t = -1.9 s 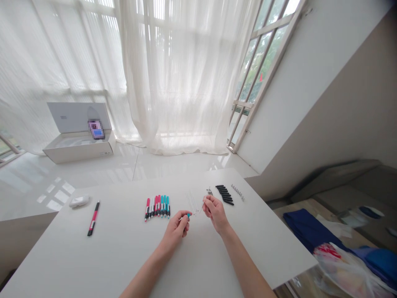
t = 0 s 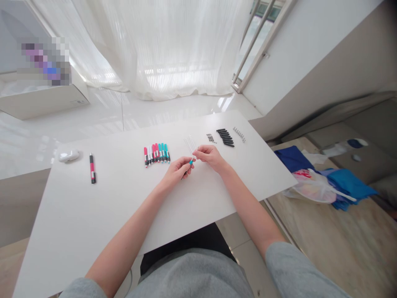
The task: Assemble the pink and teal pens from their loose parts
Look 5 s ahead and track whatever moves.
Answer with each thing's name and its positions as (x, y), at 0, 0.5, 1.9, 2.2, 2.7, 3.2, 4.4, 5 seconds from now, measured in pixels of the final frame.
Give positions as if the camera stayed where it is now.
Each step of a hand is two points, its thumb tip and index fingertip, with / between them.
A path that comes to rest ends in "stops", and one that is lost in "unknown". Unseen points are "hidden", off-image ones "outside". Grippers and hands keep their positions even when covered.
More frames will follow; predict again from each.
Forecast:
small metal spring: hidden hidden hidden hidden hidden hidden (203, 148) (197, 154)
left hand: (191, 167)/(196, 162) (192, 166)/(196, 162) (191, 160)/(195, 158) stops
right hand: (194, 154)/(198, 158) (194, 154)/(198, 158) (194, 152)/(199, 156) (194, 152)/(197, 156) (191, 156)/(195, 160) (213, 140)/(210, 142) (206, 147)/(206, 148) (197, 153)/(198, 156)

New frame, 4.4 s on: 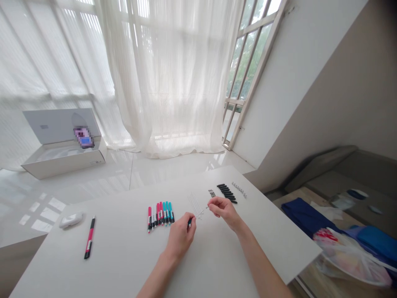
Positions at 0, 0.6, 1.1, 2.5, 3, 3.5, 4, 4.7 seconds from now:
small metal spring: (207, 208) (201, 215) (202, 215) hidden hidden hidden hidden hidden
black pen grip section: (233, 201) (233, 201) (230, 200) (205, 213) (199, 219) (201, 218) (202, 220) (199, 220)
right hand: (209, 207)/(210, 208) (202, 214)/(203, 216) (230, 198)/(231, 201) (209, 212)/(208, 211) (202, 220)/(203, 219) (204, 219)/(203, 215) (203, 215)/(209, 224) (203, 218)/(204, 221)

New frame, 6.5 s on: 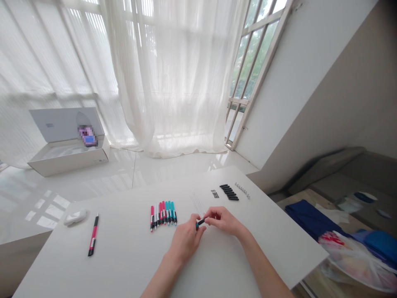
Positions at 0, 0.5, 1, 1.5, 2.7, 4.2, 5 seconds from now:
teal pen barrel: (197, 226) (199, 222) (202, 226) (208, 228) (200, 224) (199, 220) (201, 219)
black pen grip section: (202, 221) (203, 219) (208, 210) (210, 212) (210, 217) (205, 213) (207, 212)
silver pen tip cone: (249, 197) (249, 197) (249, 197) (249, 197) (250, 197) (209, 208) (211, 208)
left hand: (201, 226)/(200, 224) (200, 224)/(201, 227) (206, 234)/(209, 220) (211, 254)/(216, 234) (202, 226)/(205, 224) (199, 223)/(201, 226) (200, 221)/(201, 228)
right hand: (206, 221)/(206, 223) (204, 222)/(204, 221) (210, 202)/(209, 208) (209, 203)/(210, 211) (248, 196)/(253, 195) (209, 208)/(209, 210) (209, 207)/(212, 212)

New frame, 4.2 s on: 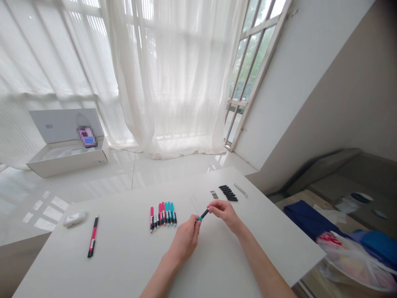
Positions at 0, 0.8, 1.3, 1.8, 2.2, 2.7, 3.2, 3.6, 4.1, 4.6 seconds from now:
teal pen barrel: (198, 220) (200, 220) (197, 223) (206, 222) (207, 225) (206, 229) (205, 229) (145, 210) (79, 243) hidden
black pen grip section: (205, 214) (206, 213) (206, 213) (213, 209) (210, 212) (210, 212) (209, 212) (145, 194) (83, 227) hidden
silver pen tip cone: (208, 209) (210, 209) (210, 208) hidden hidden hidden hidden (147, 187) (84, 220) hidden
left hand: (199, 223)/(201, 226) (199, 222)/(201, 228) (201, 225)/(201, 228) (202, 227)/(206, 235) (206, 237)/(205, 238) (208, 234)/(210, 230) (209, 236)/(207, 236) (151, 221)/(144, 210) (81, 249)/(77, 249) (110, 231)/(104, 227)
right hand: (209, 209)/(209, 210) (209, 208)/(211, 212) (210, 206)/(212, 211) (215, 201)/(216, 205) (211, 203)/(214, 208) (211, 203)/(212, 208) (213, 207)/(209, 210) (217, 202)/(212, 205) (214, 205)/(210, 208) (213, 205)/(210, 209)

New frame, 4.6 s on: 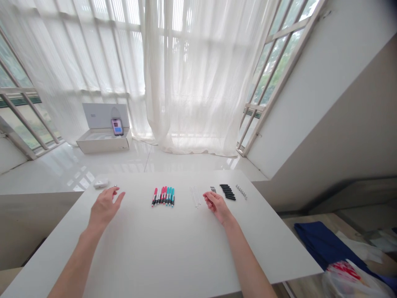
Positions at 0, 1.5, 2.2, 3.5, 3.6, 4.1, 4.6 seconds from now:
pink pen barrel: (154, 196) (153, 198) (150, 194) (208, 213) (208, 213) (202, 208) (195, 207)
thin white ink refill: hidden (202, 199) (202, 199) (200, 191) (200, 191) (203, 185) (197, 192)
left hand: (123, 195)/(120, 192) (153, 199)/(155, 200) (150, 197)/(151, 197) (207, 212)/(208, 219) (207, 212)/(208, 219) (202, 209)/(205, 211) (203, 203)/(204, 209)

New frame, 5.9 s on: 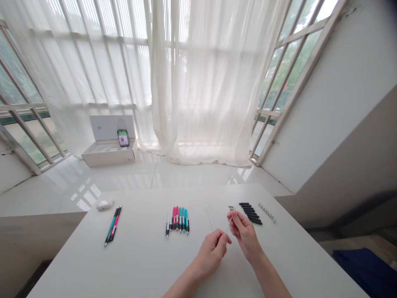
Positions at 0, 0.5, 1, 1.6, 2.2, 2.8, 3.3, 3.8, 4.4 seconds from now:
pink pen barrel: (220, 240) (218, 236) (218, 239) (220, 237) (219, 235) (220, 232) (217, 241) (220, 234) hidden
thin white ink refill: (228, 225) (220, 230) (224, 232) (225, 229) (224, 229) (224, 226) (225, 229) (222, 227) (219, 218)
left hand: (226, 235)/(230, 246) (224, 232)/(227, 239) (223, 237)/(224, 242) (223, 236)/(228, 237) (224, 235)/(228, 238) (224, 232)/(225, 240) (222, 231)/(227, 234) (222, 229)/(222, 240) (219, 225)/(217, 237)
right hand: (233, 214)/(229, 219) (221, 223)/(222, 235) (226, 226)/(227, 233) (225, 222)/(228, 232) (224, 223)/(229, 233) (224, 221)/(225, 229) (224, 218)/(226, 226) (221, 223)/(226, 234) (263, 209)/(261, 210)

